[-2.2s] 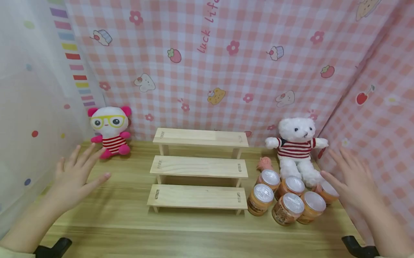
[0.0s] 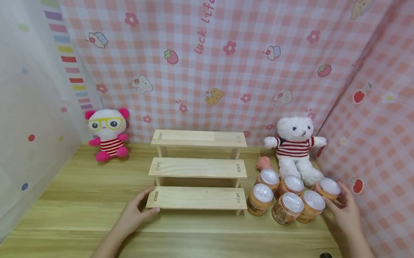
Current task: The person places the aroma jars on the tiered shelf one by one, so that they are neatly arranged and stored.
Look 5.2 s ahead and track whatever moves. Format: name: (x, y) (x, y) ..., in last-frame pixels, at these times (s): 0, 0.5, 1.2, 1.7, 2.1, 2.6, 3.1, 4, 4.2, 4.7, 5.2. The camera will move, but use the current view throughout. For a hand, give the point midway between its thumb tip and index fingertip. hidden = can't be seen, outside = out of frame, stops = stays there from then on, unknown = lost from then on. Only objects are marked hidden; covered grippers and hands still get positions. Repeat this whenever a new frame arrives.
orange aroma jar with silver lid: (327, 191) (326, 191) (334, 189) (337, 183) (338, 177) (328, 169) (307, 160) (259, 144) (248, 141) (225, 136) (205, 131)
right hand: (324, 186) (323, 186) (330, 184) (336, 177) (337, 170) (327, 163) (309, 153) (260, 138) (250, 135) (228, 130) (207, 125)

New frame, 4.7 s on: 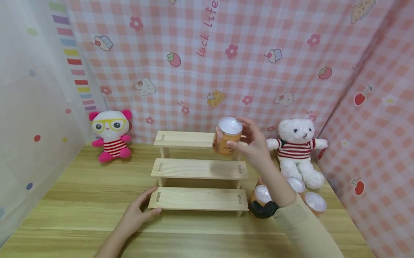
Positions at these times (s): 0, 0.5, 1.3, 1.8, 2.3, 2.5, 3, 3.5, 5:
orange aroma jar with silver lid: (227, 137) (207, 132) (185, 128) stops
right hand: (230, 131) (210, 126) (186, 121) (185, 120) (184, 120) (185, 119) (194, 124) (209, 140) (296, 187)

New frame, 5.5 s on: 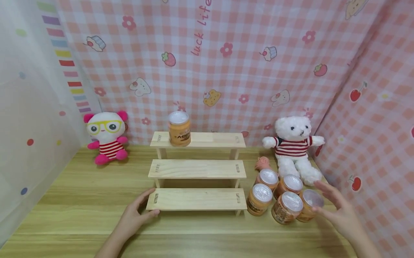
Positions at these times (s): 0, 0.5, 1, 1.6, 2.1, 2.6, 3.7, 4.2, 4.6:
orange aroma jar with silver lid: (310, 205) (310, 205) (310, 206) (311, 206) (318, 203) (323, 196) (299, 171) (272, 158) (253, 148)
right hand: (308, 193) (308, 196) (305, 197) (305, 197) (312, 195) (320, 188) (298, 162) (271, 149) (253, 140)

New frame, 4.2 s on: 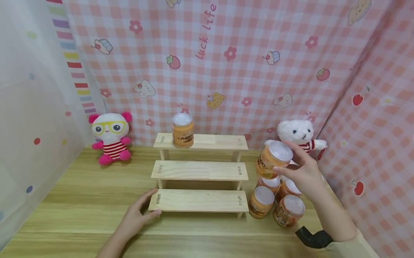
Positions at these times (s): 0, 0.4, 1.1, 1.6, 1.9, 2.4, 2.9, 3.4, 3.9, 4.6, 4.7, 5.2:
orange aroma jar with silver lid: (274, 160) (256, 150) (231, 135) (221, 131) (218, 131) stops
right hand: (273, 152) (255, 143) (231, 129) (220, 125) (217, 124) (216, 122) (218, 122) (231, 133) (247, 151) (279, 179) (282, 183) (293, 199)

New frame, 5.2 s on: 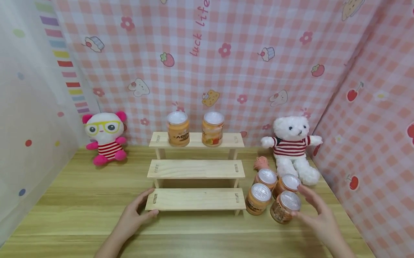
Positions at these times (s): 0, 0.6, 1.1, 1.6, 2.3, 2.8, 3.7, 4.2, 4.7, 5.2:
orange aroma jar with patterned label: (285, 207) (286, 207) (285, 208) (285, 207) (287, 206) (292, 204) (285, 193) (258, 185) (227, 173) (201, 167)
right hand: (290, 195) (288, 201) (284, 201) (284, 200) (286, 200) (291, 197) (284, 184) (258, 177) (227, 165) (201, 159)

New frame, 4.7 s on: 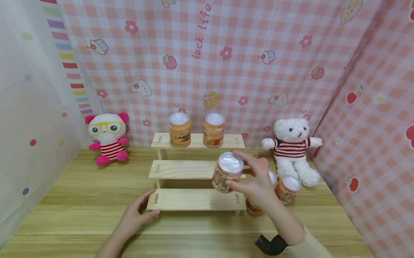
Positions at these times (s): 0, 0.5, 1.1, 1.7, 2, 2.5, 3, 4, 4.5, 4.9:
orange aroma jar with patterned label: (228, 173) (202, 167) (185, 163) (180, 160) stops
right hand: (228, 165) (202, 160) (186, 156) (180, 153) (180, 153) (185, 157) (203, 167) (260, 182) (279, 184) (286, 184)

